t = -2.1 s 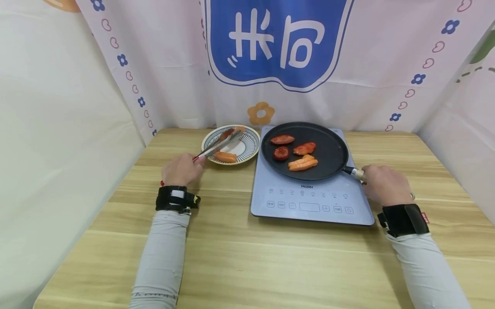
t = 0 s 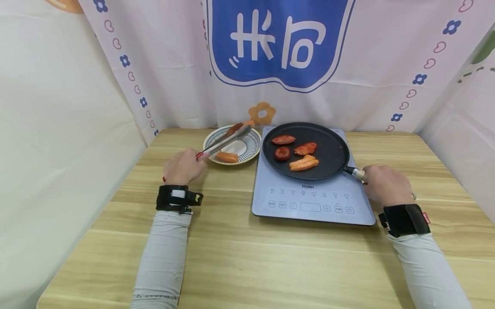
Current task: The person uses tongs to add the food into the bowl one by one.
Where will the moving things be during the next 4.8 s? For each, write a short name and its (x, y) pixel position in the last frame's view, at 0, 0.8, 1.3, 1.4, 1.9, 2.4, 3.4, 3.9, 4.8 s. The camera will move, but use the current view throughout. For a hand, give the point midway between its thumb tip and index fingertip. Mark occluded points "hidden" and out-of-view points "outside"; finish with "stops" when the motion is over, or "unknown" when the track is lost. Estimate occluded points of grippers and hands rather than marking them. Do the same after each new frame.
metal tongs with red handles: (214, 147) (217, 144) (220, 145) (219, 145) (220, 144) (223, 142) (239, 144) (256, 141) (292, 155)
orange pork belly slice: (246, 127) (251, 124) (255, 124) (253, 124) (255, 123) (261, 120) (279, 124) (300, 122) (337, 144)
left hand: (195, 161) (198, 159) (201, 158) (200, 158) (200, 158) (203, 157) (218, 158) (236, 155) (270, 167)

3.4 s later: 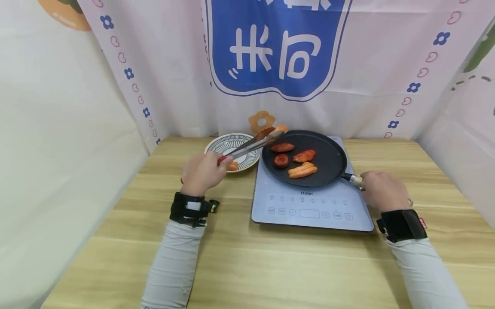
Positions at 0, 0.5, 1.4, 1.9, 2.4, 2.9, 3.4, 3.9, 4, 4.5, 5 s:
metal tongs with red handles: (238, 151) (255, 148) (290, 162) (294, 166) (296, 167) (297, 166) (299, 168) (300, 161) (300, 159) (275, 156) (257, 160)
orange pork belly slice: (278, 131) (298, 129) (335, 150) (334, 158) (332, 162) stops
left hand: (219, 165) (236, 162) (269, 174) (274, 175) (277, 176) (279, 174) (284, 175) (283, 175) (281, 173) (256, 171) (238, 175)

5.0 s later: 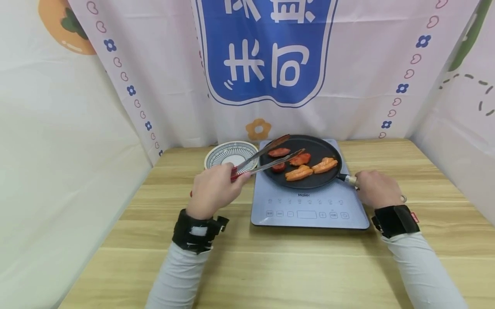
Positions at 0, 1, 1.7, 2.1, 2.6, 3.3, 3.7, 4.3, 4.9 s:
metal tongs with red handles: (252, 164) (214, 173) (182, 170) (180, 170) (194, 167) (196, 167) (201, 167) (207, 169) (205, 172)
orange pork belly slice: (226, 171) (226, 171) (226, 171) (226, 171) (231, 164) (232, 161) (232, 157) stops
left hand: (234, 179) (199, 187) (170, 177) (166, 174) (177, 176) (180, 178) (184, 178) (192, 182) (191, 184)

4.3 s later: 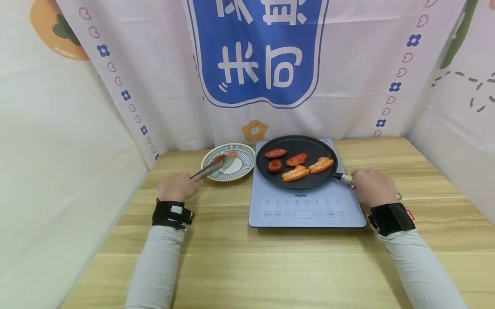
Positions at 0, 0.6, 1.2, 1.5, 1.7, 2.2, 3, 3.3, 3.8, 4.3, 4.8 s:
orange pork belly slice: (230, 157) (229, 156) (230, 155) (230, 155) (231, 154) (232, 153) (232, 152) (231, 151) (232, 149) (234, 148) (236, 144)

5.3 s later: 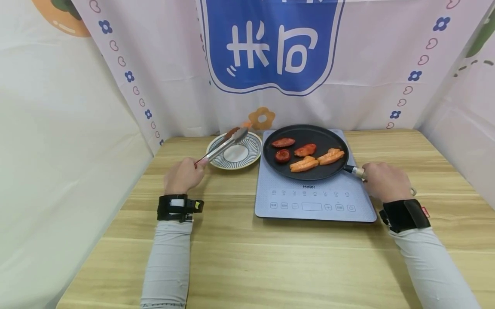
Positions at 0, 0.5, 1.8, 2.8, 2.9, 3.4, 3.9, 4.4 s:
metal tongs with red handles: (210, 155) (212, 153) (216, 144) (235, 147) (236, 147) (254, 141) (266, 137) (274, 140)
orange pork belly slice: (244, 129) (247, 125) (255, 114) (277, 116) (279, 115) (296, 117) (307, 120) (312, 129)
left hand: (195, 168) (196, 167) (201, 162) (218, 163) (220, 163) (234, 156) (247, 148) (254, 149)

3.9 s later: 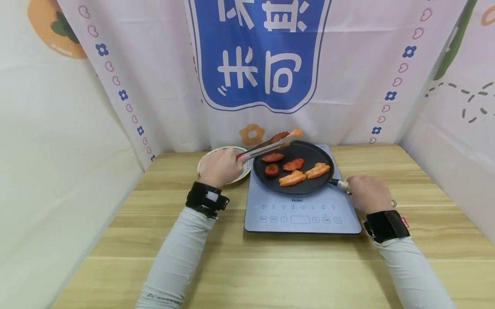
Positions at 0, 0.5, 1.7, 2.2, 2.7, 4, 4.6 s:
metal tongs with red handles: (255, 151) (263, 153) (269, 155) (266, 155) (256, 150) (210, 163) hidden
orange pork belly slice: (293, 135) (298, 143) (297, 150) stops
left hand: (237, 162) (244, 162) (252, 161) (249, 164) (238, 166) (196, 181) unknown

